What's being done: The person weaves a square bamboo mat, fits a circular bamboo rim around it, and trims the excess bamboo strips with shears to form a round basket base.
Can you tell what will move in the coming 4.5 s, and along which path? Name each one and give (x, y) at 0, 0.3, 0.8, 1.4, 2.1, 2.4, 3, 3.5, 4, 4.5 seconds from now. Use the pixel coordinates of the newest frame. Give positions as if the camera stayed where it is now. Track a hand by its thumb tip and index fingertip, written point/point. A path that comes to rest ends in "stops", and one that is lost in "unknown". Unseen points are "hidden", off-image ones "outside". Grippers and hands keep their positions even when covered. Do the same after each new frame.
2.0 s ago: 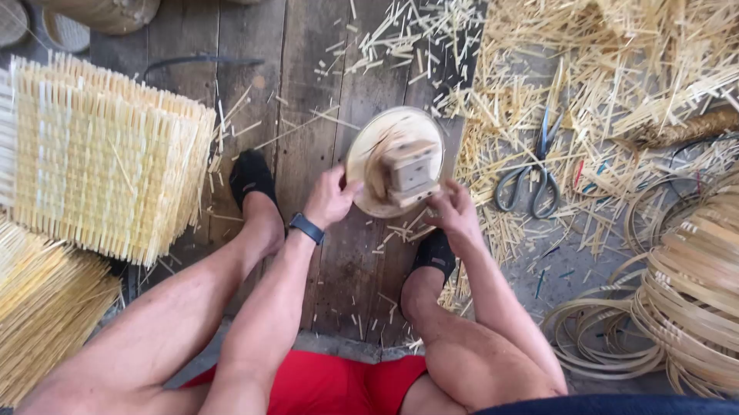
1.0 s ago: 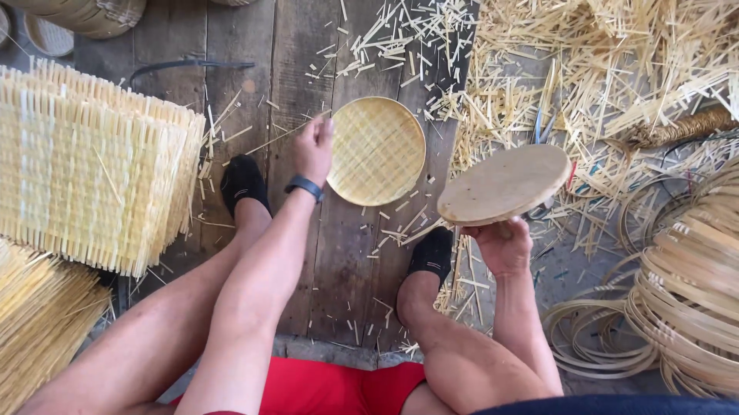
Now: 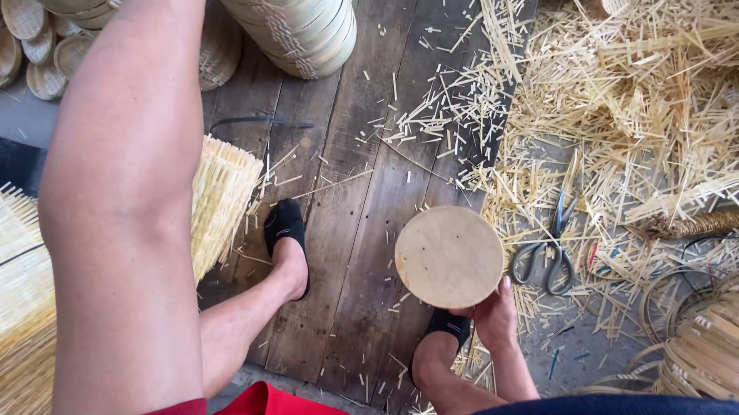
round wooden mold: (449, 257) (457, 262) (429, 227) (416, 202) hidden hidden hidden hidden hidden hidden
woven bamboo mat: (219, 196) (219, 196) (219, 196) (121, 202) (419, 204) (417, 209) (432, 203) (420, 190) (440, 192) (432, 189)
bunch of thin bamboo hoops: outside outside outside outside outside outside outside outside outside (581, 336)
left hand: (302, 66)/(319, 36) (332, 252)/(345, 241) (323, 245)/(335, 234) (258, 185)/(264, 170) (389, 225)/(372, 192) (372, 210)/(363, 205) (401, 259)/(431, 221) (392, 251)/(419, 216) (401, 252)/(429, 214) (401, 252)/(426, 213)
right hand: (507, 280)/(479, 267) (519, 284)/(491, 270) (457, 253)/(457, 239) (446, 243)/(433, 246) (462, 234)/(465, 229) (459, 237)/(465, 231) (466, 232)/(474, 226) (460, 222)/(463, 226) (557, 374)/(615, 407) (510, 323)/(522, 316)

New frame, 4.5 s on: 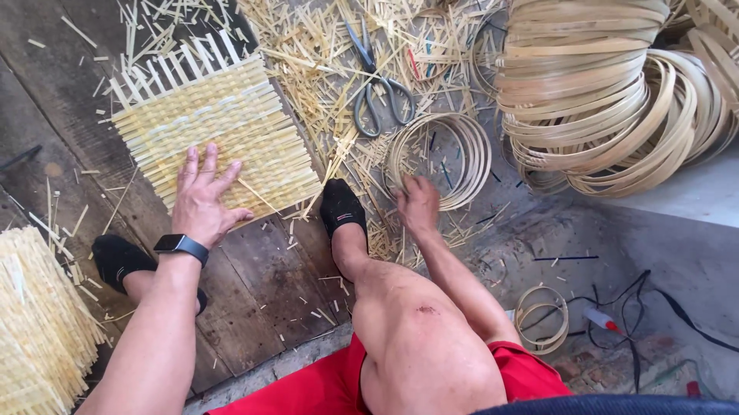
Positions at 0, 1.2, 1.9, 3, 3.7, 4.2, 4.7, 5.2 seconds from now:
woven bamboo mat: (216, 138) (222, 160) (222, 160) (222, 160) (222, 160) (222, 160) (222, 160) (212, 146)
thin bamboo rim hoop: hidden (467, 176) (332, 273) (200, 167) (233, 159) (231, 160) (239, 157) (232, 163)
left hand: (253, 218)/(241, 164) (258, 172)/(219, 130) (188, 180)/(224, 233) (95, 192)/(112, 174) (187, 184)/(175, 183) (188, 192)/(180, 189) (195, 186)/(187, 184) (191, 124)/(178, 109)
right hand: (399, 190)/(403, 177) (464, 131)/(445, 118) (245, 225)/(227, 228) (262, 129)/(270, 119) (278, 134)/(278, 119) (276, 133)/(280, 122) (282, 132)/(288, 120) (234, 236)/(205, 197)

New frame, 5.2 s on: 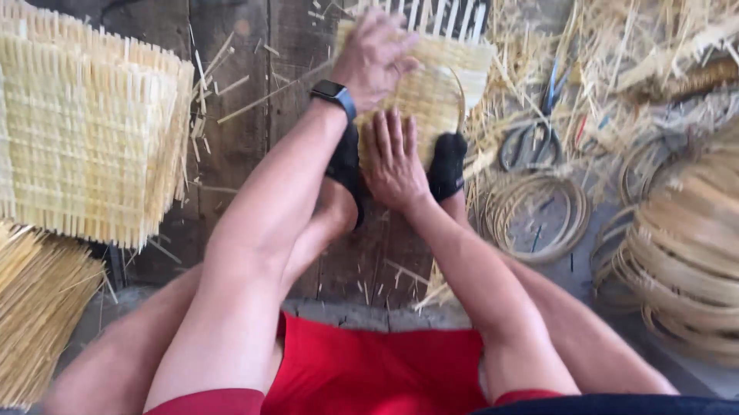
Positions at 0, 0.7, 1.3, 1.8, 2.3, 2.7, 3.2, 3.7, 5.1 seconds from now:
round wooden mold: hidden hidden hidden (480, 178) (536, 118) (488, 115) (493, 114) (510, 124) (638, 130)
woven bamboo mat: (416, 92) (400, 126) (418, 117) (408, 139) (428, 121) (425, 122) (429, 125) (445, 133) (517, 139)
thin bamboo rim hoop: (413, 115) (402, 99) (440, 130) (433, 155) (457, 122) (440, 122) (442, 124) (455, 132) (507, 141)
large metal shears: (539, 124) (539, 124) (539, 124) (539, 124) (527, 167) (585, 152) (500, 169) (487, 145) (582, 182)
left hand: (407, 59)/(407, 39) (409, 66)/(399, 75) (431, 84)/(407, 54) (371, 187)/(375, 163) (418, 147)/(415, 110) (410, 168)/(419, 122) (429, 171)/(416, 97) (425, 169)/(438, 105) (508, 160)/(506, 160)
right hand: (362, 175)/(371, 128) (429, 70)/(429, 80) (613, 145)/(618, 143) (489, 224)/(499, 214) (500, 191)/(504, 188) (523, 174)/(517, 176) (476, 178)/(496, 180) (478, 158)/(505, 150) (551, 223)/(497, 207)

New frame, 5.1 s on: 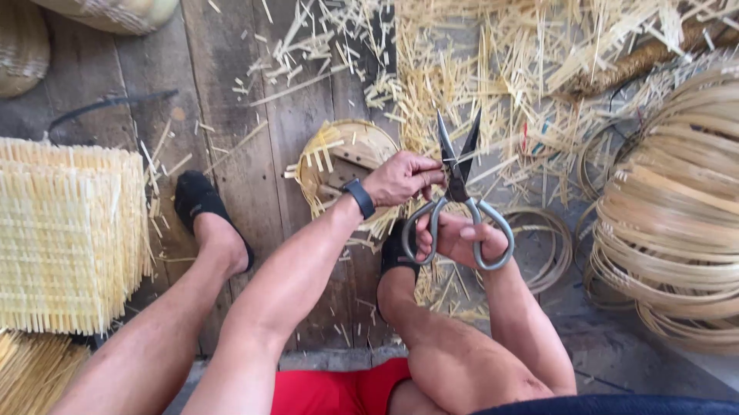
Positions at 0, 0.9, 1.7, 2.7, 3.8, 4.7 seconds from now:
large metal shears: (457, 196) (436, 201) (419, 164) (432, 158) (421, 149) (420, 152)
left hand: (437, 172)/(438, 171) (413, 113)/(374, 56) (387, 173)/(345, 137) (374, 200)/(374, 154) (376, 184)/(331, 127) (382, 190)/(364, 138)
right hand: (469, 232)/(421, 225) (435, 224)/(454, 216) (425, 184)/(448, 164) (443, 157)/(459, 155) (424, 160)/(450, 137) (433, 158)/(446, 145)

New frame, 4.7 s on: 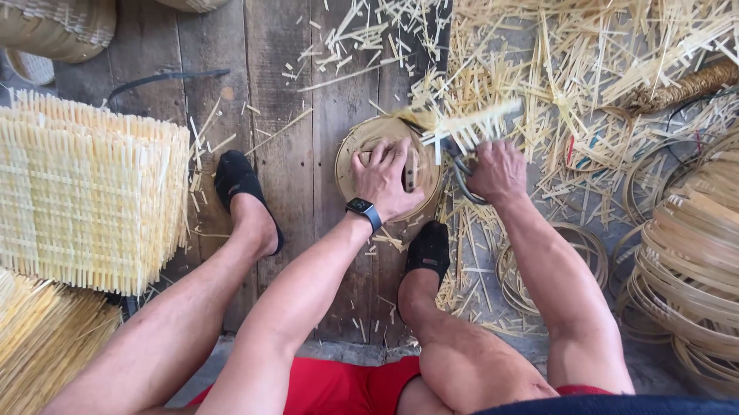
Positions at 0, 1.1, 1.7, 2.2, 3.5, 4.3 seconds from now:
round wooden mold: (388, 168) (391, 174) (395, 181) (396, 190) (393, 163) (493, 173)
woven bamboo mat: (388, 168) (391, 175) (395, 181) (396, 190) (370, 207) (363, 135)
thin bamboo rim hoop: (388, 169) (391, 176) (395, 181) (396, 190) (370, 212) (363, 135)
large metal shears: (460, 156) (455, 157) (532, 135) stops
left hand: (417, 190)/(406, 136) (401, 215)/(419, 201) (386, 124)/(377, 126) (398, 134)/(386, 135) (353, 189)/(348, 179) (335, 123)/(321, 116)
right hand: (471, 163)/(487, 151) (458, 167)/(491, 148) (482, 180)/(502, 170) (436, 180)/(443, 180) (433, 190)/(448, 165) (521, 192)/(500, 167)

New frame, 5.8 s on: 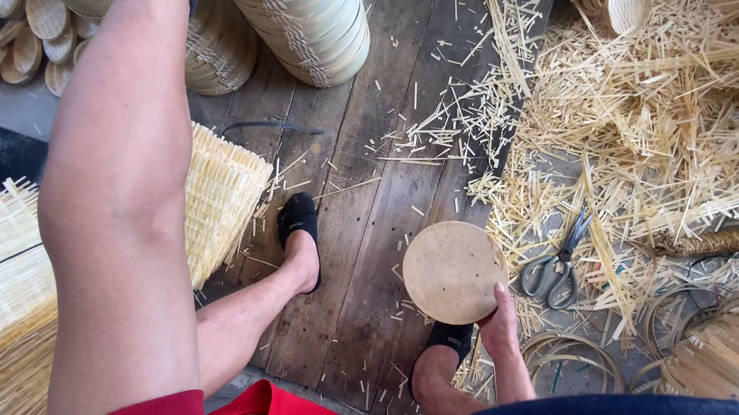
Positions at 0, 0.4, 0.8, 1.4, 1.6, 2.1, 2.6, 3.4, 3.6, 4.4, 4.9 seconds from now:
round wooden mold: (455, 272) (452, 268) (438, 253) (432, 242) (428, 246) hidden hidden hidden hidden hidden hidden
woven bamboo mat: (222, 198) (222, 198) (222, 198) (163, 212) (140, 185) (428, 240) (443, 255) (451, 267) stops
thin bamboo rim hoop: hidden hidden hidden hidden hidden hidden hidden (566, 412) outside (526, 382) (439, 295)
right hand: (501, 288)/(488, 275) (490, 286)/(487, 274) (465, 281)/(459, 268) (457, 288)/(438, 290) (474, 287)/(460, 286) (471, 271)/(478, 266) (476, 286)/(482, 282) (582, 399)/(595, 389) (607, 409)/(601, 396) (464, 306)/(475, 292) (532, 274)/(510, 282)

